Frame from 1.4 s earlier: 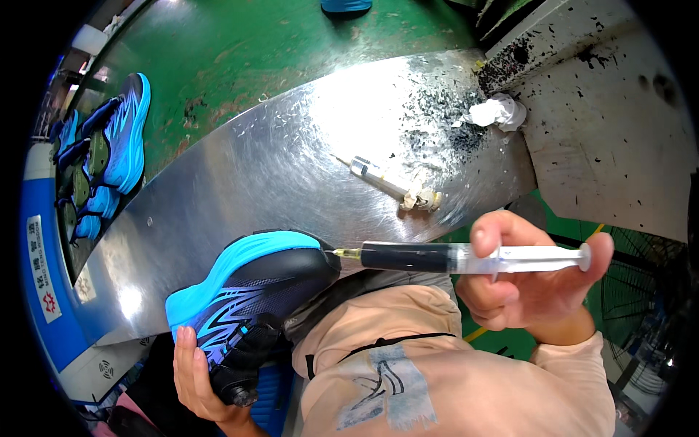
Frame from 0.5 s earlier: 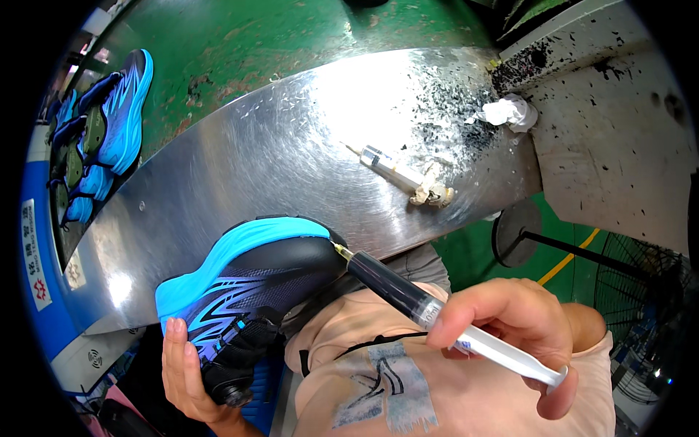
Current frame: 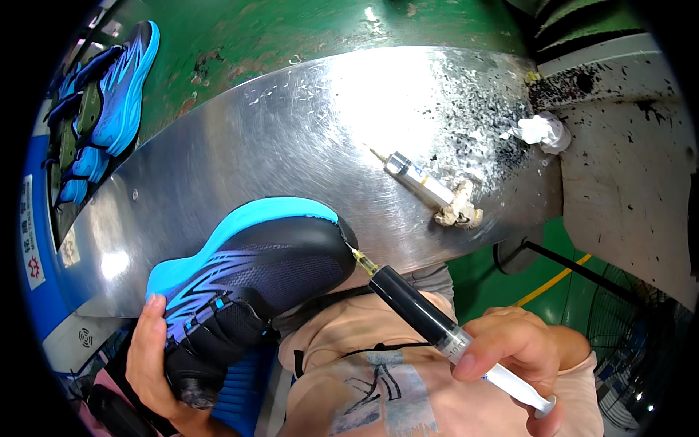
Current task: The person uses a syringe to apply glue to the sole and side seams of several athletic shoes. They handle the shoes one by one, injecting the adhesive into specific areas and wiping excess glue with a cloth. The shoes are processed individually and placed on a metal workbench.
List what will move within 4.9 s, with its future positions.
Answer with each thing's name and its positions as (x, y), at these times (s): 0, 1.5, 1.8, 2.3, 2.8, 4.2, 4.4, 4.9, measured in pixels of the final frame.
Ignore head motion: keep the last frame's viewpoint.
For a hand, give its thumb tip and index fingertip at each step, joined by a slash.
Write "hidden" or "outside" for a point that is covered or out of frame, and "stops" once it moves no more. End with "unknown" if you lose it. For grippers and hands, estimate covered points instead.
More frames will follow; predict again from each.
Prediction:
syringe with black glue: (446, 333) (510, 236) (602, 176) (577, 212) (572, 224) (472, 322) (453, 328) (408, 397)
blue and black athletic shoe: (247, 282) (205, 233) (188, 40) outside stops
blue and black athletic shoe: (122, 93) (122, 93) (122, 93) (122, 93) (147, 151) (221, 309) stops
left hand: (205, 350)/(152, 313) (143, 281)/(133, 194) (151, 33)/(154, 24) (192, 2)/outside (106, 206)/(98, 183) (196, 346)/(154, 318) (197, 346)/(156, 320) (198, 353)/(154, 324)
right hand: outside/(462, 364) (625, 353)/(501, 258) (643, 261)/(557, 171) (599, 301)/(548, 204) (575, 301)/(534, 195) (665, 296)/(492, 307) (658, 304)/(462, 309) unknown

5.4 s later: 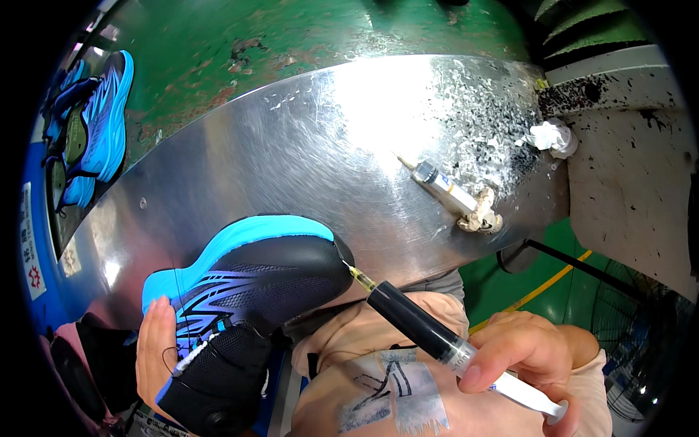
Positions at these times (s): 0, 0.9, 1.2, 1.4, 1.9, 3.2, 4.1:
syringe with black glue: (450, 347) (423, 304) (425, 304) (574, 199) (550, 168) (544, 169) (544, 169)
clear syringe with tape-wrapped grip: (453, 197) (453, 197) (453, 197) (453, 197) (453, 197) (514, 253) (145, 262)
blue and black athletic shoe: (242, 297) (197, 248) (195, 240) (190, 245) (228, 321) (277, 289) (305, 267)
left hand: (202, 336)/(160, 302) (151, 311)/(144, 254) (155, 301)/(149, 229) (156, 310)/(142, 241) (183, 342)/(148, 313) (316, 377)/(326, 360) (329, 411)/(311, 379)
right hand: (578, 429)/(465, 374) (537, 408)/(424, 339) (541, 410)/(425, 337) (608, 368)/(562, 226) (541, 216)/(555, 175) (516, 298)/(512, 242) (44, 189)/(121, 268)

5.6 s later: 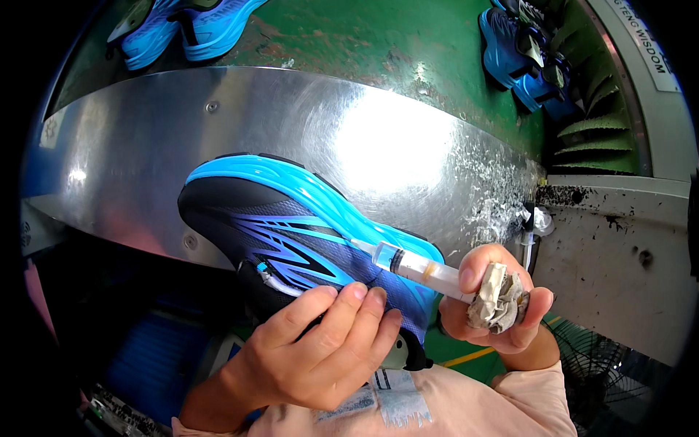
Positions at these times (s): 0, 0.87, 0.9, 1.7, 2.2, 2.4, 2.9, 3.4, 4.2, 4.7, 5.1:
clear syringe with tape-wrapped grip: (442, 279) (467, 292) (468, 292) (489, 270) (494, 286) (485, 303) (443, 195) (371, 264) (476, 300) (508, 312) (504, 314)
blue and black athletic shoe: (311, 246) (324, 246) (325, 246) (428, 234) (449, 253) (445, 259) (378, 264) (293, 278) (308, 290) (316, 290) (311, 282)
left hand: (366, 335)/(384, 322) (359, 324)/(378, 313) (358, 322)/(377, 311) (401, 275)/(444, 181) (454, 230)/(446, 174) (464, 221)/(439, 169) (387, 325)/(411, 257) (298, 346)/(297, 341) (277, 358)/(274, 352) (286, 351)/(256, 343) (307, 338)/(256, 329)
right hand: (572, 297)/(439, 275) (563, 302)/(471, 293) (562, 302)/(470, 293) (543, 289)/(478, 268) (538, 322)/(483, 281) (519, 347)/(478, 297) (492, 188)/(463, 190) (506, 203)/(365, 255) (591, 309)/(470, 292) (594, 323)/(505, 311) (577, 327)/(497, 310)

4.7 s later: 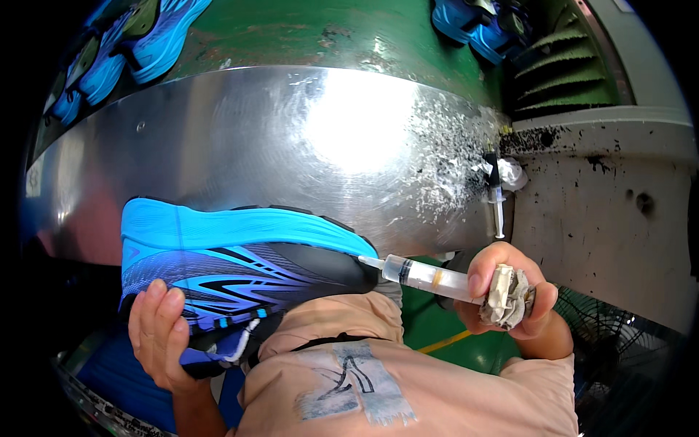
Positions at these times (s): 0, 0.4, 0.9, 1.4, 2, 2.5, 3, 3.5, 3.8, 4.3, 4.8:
clear syringe with tape-wrapped grip: (453, 283) (457, 284) (545, 195) (438, 193) (429, 198) (435, 201) (445, 225) (457, 251) (154, 136) (107, 175) (104, 184)
blue and black athletic shoe: (240, 271) (235, 264) (241, 244) outside outside stops
blue and black athletic shoe: (162, 35) (162, 35) (162, 35) (162, 35) (172, 21) (172, 146) (262, 192) (225, 248) (224, 244) (239, 232) (241, 231)
left hand: (209, 330)/(177, 320) (238, 320)/(167, 304) (240, 307)/(159, 272) outside (162, 38)/(138, 29) (213, 216)/(134, 174) (217, 236)/(285, 149) (278, 322)/(295, 319) (283, 331)/(289, 320) (294, 348)/(285, 315) (294, 350)/(280, 313)
right hand: (575, 293)/(449, 282) (555, 298)/(444, 281) (608, 233)/(540, 203) (412, 244)/(427, 197) (402, 246)/(415, 206) (419, 232)/(436, 193) (420, 272)/(433, 234) (473, 279)/(456, 238) unknown

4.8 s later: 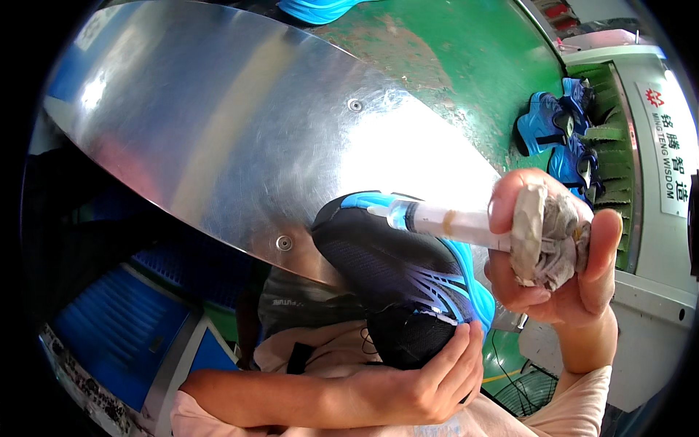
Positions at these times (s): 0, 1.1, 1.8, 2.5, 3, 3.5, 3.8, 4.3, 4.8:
clear syringe with tape-wrapped grip: (481, 227) (504, 315) (495, 348) (498, 334) (506, 323) (506, 334) (496, 349) (482, 247) (496, 310)
blue and black athletic shoe: (404, 273) (397, 279) (405, 290) (434, 293) (456, 279) (450, 289) (446, 288) (438, 296) (381, 298)
left hand: (455, 379)/(463, 354) (440, 362)/(453, 355) (422, 362)/(441, 361) (443, 330)/(470, 321) (471, 316)/(520, 257) (501, 295)/(522, 247) (511, 290)/(520, 241) (433, 358)/(463, 321) (397, 366)/(408, 369)
right hand: (628, 181)/(484, 209) (581, 345)/(499, 314) (558, 369)/(491, 351) (541, 349)/(490, 332) (537, 344)/(499, 321) (525, 370)/(505, 331) (510, 391)/(496, 348) (531, 251)/(514, 254) (587, 310)/(489, 305)

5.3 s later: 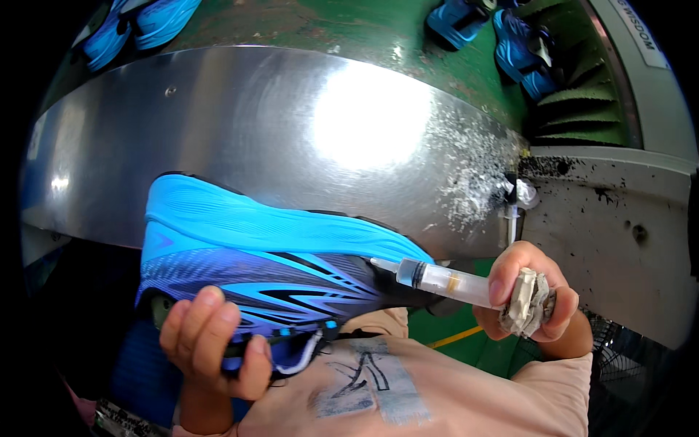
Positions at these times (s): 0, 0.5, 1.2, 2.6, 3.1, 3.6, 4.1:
syringe with black glue: (512, 210) (512, 210) hidden hidden (509, 208) (495, 222) (520, 258)
clear syringe with tape-wrapped grip: (470, 287) (489, 298) (525, 141) (471, 155) (442, 185) stops
blue and black athletic shoe: (278, 268) (296, 260) (353, 245) (340, 275) (275, 188) (253, 196) (280, 232)
left hand: (259, 342)/(256, 343) (249, 307)/(231, 313) (348, 311)/(359, 314) (347, 347)/(349, 350) (196, 240)/(196, 121) (180, 249)/(173, 157) (234, 290)/(205, 263)
right hand: (589, 300)/(469, 286) (562, 317)/(478, 301) (557, 190)/(526, 131) (439, 209)/(457, 157) (496, 227)/(516, 208) (487, 251)/(502, 233) (528, 317)/(508, 236)

